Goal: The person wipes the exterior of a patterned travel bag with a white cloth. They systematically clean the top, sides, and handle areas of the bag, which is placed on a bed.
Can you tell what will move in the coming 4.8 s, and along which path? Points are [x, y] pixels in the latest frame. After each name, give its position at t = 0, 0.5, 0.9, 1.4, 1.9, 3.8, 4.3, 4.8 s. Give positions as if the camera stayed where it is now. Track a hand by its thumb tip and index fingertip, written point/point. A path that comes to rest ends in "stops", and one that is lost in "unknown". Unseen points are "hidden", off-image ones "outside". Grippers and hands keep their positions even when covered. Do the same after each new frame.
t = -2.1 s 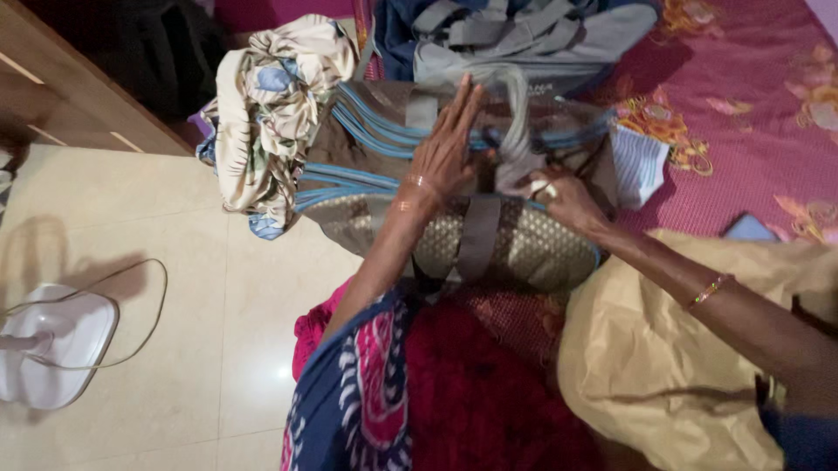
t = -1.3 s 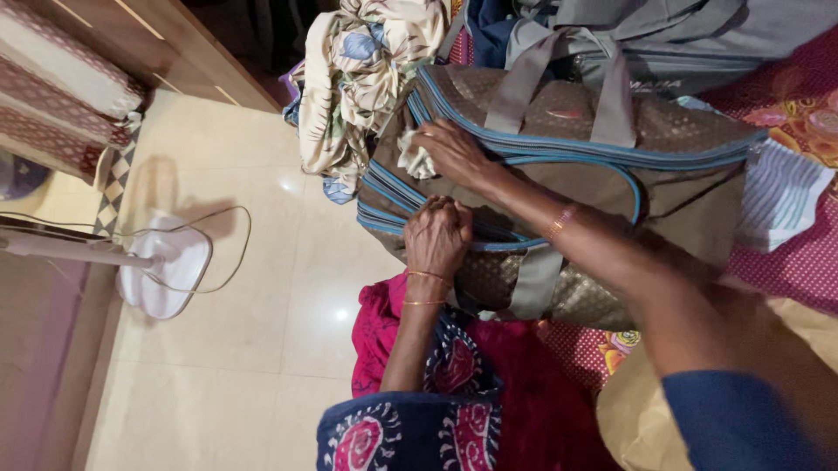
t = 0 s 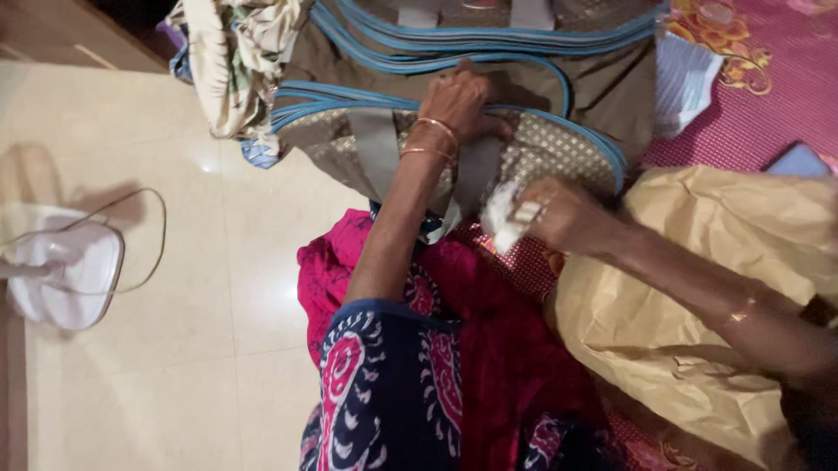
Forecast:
white wiping cloth: [503, 216] [446, 24] [387, 136] [404, 171] [636, 180] [758, 323] hidden hidden
brown patterned travel bag with blue zippers: [465, 105] [467, 115] [483, 84] [475, 60] [527, 72] [527, 72] [527, 72] [567, 74]
brown paper bag: [700, 301] [700, 301] [700, 301] [700, 301] [700, 301] [722, 305] [824, 165] [795, 162]
left hand: [507, 126]/[487, 94] [346, 141]/[346, 142] [411, 57]/[375, 53] [414, 74]/[390, 24] [444, 156]/[414, 141] [565, 277]/[567, 273] [631, 189]/[639, 195] [582, 202]/[579, 195]
right hand: [540, 210]/[528, 206] [467, 67]/[444, 51] [414, 155]/[400, 137] [415, 195]/[402, 184] [620, 200]/[640, 179] [750, 314]/[761, 307] unknown

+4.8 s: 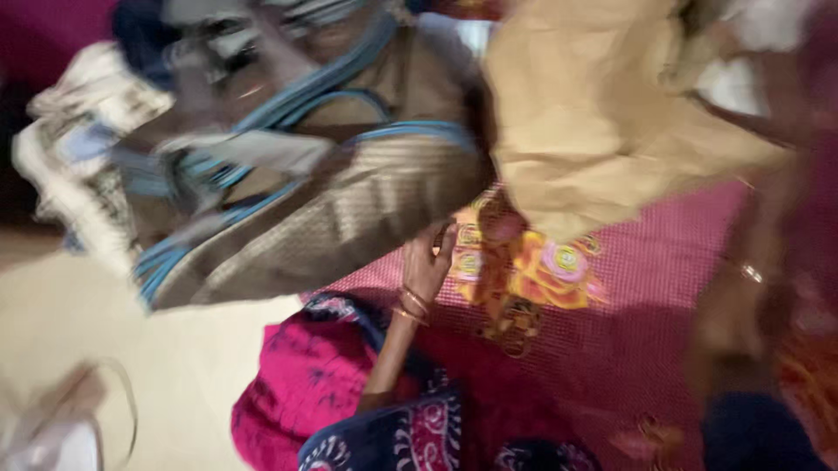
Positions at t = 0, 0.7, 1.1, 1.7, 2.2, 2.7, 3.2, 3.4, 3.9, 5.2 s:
white wiping cloth: hidden [395, 220] [422, 183] [273, 212] [337, 277] [307, 211] [420, 137] [403, 189] [340, 155] [360, 176]
brown patterned travel bag with blue zippers: [314, 164] [263, 199] [256, 198] [290, 181] [268, 182] [274, 186] [281, 183] [277, 187] [276, 197] [71, 269]
left hand: [450, 227]/[447, 219] [328, 201]/[315, 160] [319, 197]/[317, 159] [246, 171]/[259, 175] [260, 204]/[247, 178] [266, 223]/[229, 187] [273, 220]/[229, 190] [289, 223]/[244, 190] [282, 206]/[259, 175] [347, 251]/[317, 214]

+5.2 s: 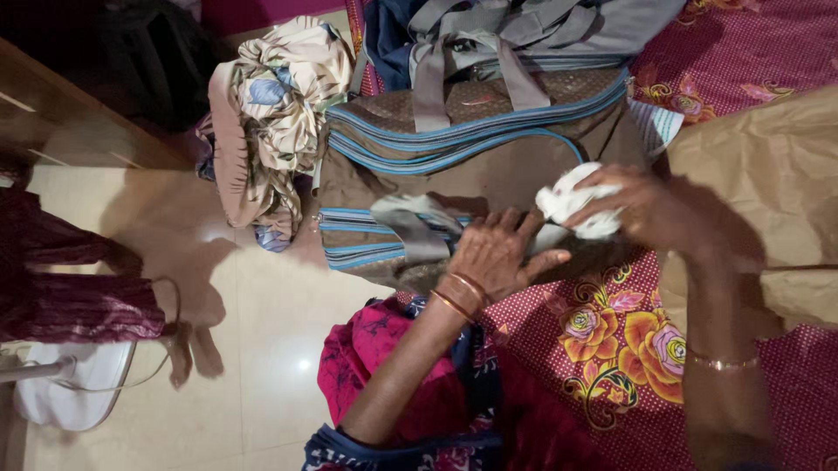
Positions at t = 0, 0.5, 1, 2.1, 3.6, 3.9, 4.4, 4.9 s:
white wiping cloth: [577, 200] [457, 175] [568, 172] [571, 106] [393, 162] [393, 196] [499, 188] [685, 187]
brown patterned travel bag with blue zippers: [478, 183] [490, 178] [486, 188] [493, 204] [507, 184] [495, 181] [495, 183] [494, 187]
left hand: [561, 258]/[532, 216] [574, 264]/[528, 213] [500, 230]/[448, 209] [480, 184]/[444, 142] [499, 231]/[427, 212] [496, 231]/[433, 233] [492, 230]/[441, 237] [498, 214]/[458, 194]
right hand: [624, 218]/[580, 217] [480, 200]/[434, 175] [583, 174]/[554, 153] [582, 123]/[574, 92] [414, 166]/[390, 162] [425, 202]/[389, 201] [543, 199]/[509, 200] [677, 207]/[704, 182]

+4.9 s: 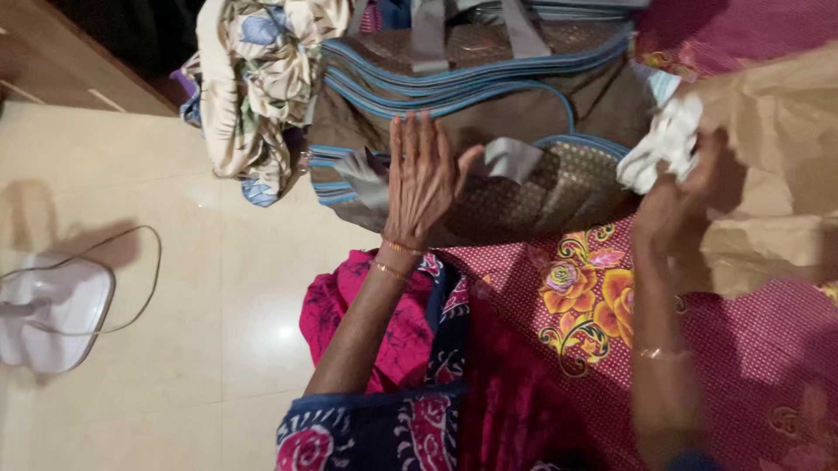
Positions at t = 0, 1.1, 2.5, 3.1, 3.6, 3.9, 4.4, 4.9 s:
white wiping cloth: [664, 144] [602, 171] [510, 193] [550, 121] [549, 194] [600, 152] [533, 227] [527, 205]
brown patterned travel bag with blue zippers: [478, 133] [478, 133] [495, 131] [495, 125] [496, 122] [484, 121] [477, 121] [493, 132]
left hand: [480, 161]/[442, 140] [482, 135]/[479, 94] [390, 168]/[385, 140] [438, 182]/[395, 141] [451, 187]/[430, 137] [485, 192]/[510, 134] [487, 194]/[507, 129] [485, 154]/[480, 124]
right hand: [655, 165]/[683, 139] [579, 200]/[598, 171] [497, 216]/[493, 187] [549, 145]/[545, 115] [535, 213]/[541, 191] [594, 190]/[593, 157] [510, 240]/[539, 229] [524, 229]/[535, 211]

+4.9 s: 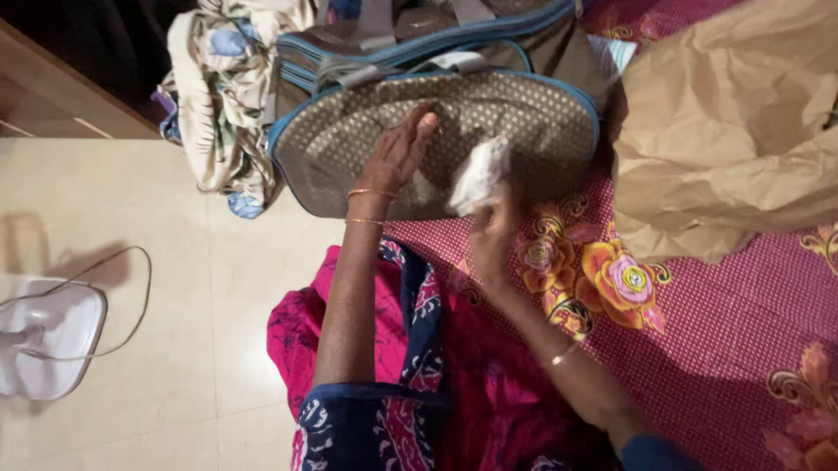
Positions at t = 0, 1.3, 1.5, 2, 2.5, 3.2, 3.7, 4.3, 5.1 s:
white wiping cloth: [479, 177] [575, 61] [559, 99] [418, 75] [428, 132] [336, 139] [430, 129] [541, 80] [585, 92]
brown patterned travel bag with blue zippers: [439, 107] [440, 117] [437, 111] [433, 112] [429, 114] [414, 115] [440, 115] [437, 117] [430, 122]
left hand: [432, 128]/[426, 101] [441, 117]/[425, 50] [449, 137]/[440, 95] [445, 201]/[430, 175] [405, 137]/[398, 124] [386, 177]/[379, 190] [395, 175]/[386, 175] [526, 116]/[518, 90] [521, 142]/[505, 104]
right hand: [479, 201]/[488, 183] [598, 95]/[580, 60] [583, 107]/[560, 96] [443, 103]/[410, 93] [460, 151]/[434, 147] [373, 152]/[335, 149] [462, 141]/[442, 147] [554, 97]/[539, 79] [612, 99]/[605, 74]

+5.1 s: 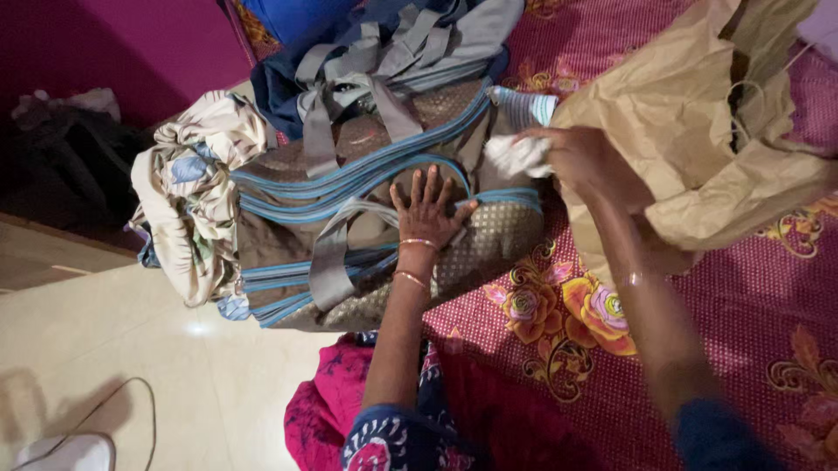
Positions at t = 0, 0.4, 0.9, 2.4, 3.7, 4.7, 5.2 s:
white wiping cloth: [516, 156] [523, 148] [525, 146] [287, 295] [432, 192] [314, 217] [422, 276]
brown patterned travel bag with blue zippers: [386, 212] [385, 214] [390, 206] [399, 192] [388, 210] [371, 198] [389, 198]
left hand: [474, 209]/[450, 177] [470, 214]/[456, 185] [473, 212]/[457, 182] [348, 174]/[349, 167] [424, 260]/[399, 211] [307, 232]/[290, 214] [323, 236]/[299, 210]
right hand: [542, 157]/[528, 137] [532, 159]/[538, 142] [538, 167]/[545, 152] [310, 304]/[284, 298] [438, 211]/[421, 194] [317, 268]/[303, 246] [443, 290]/[419, 291]

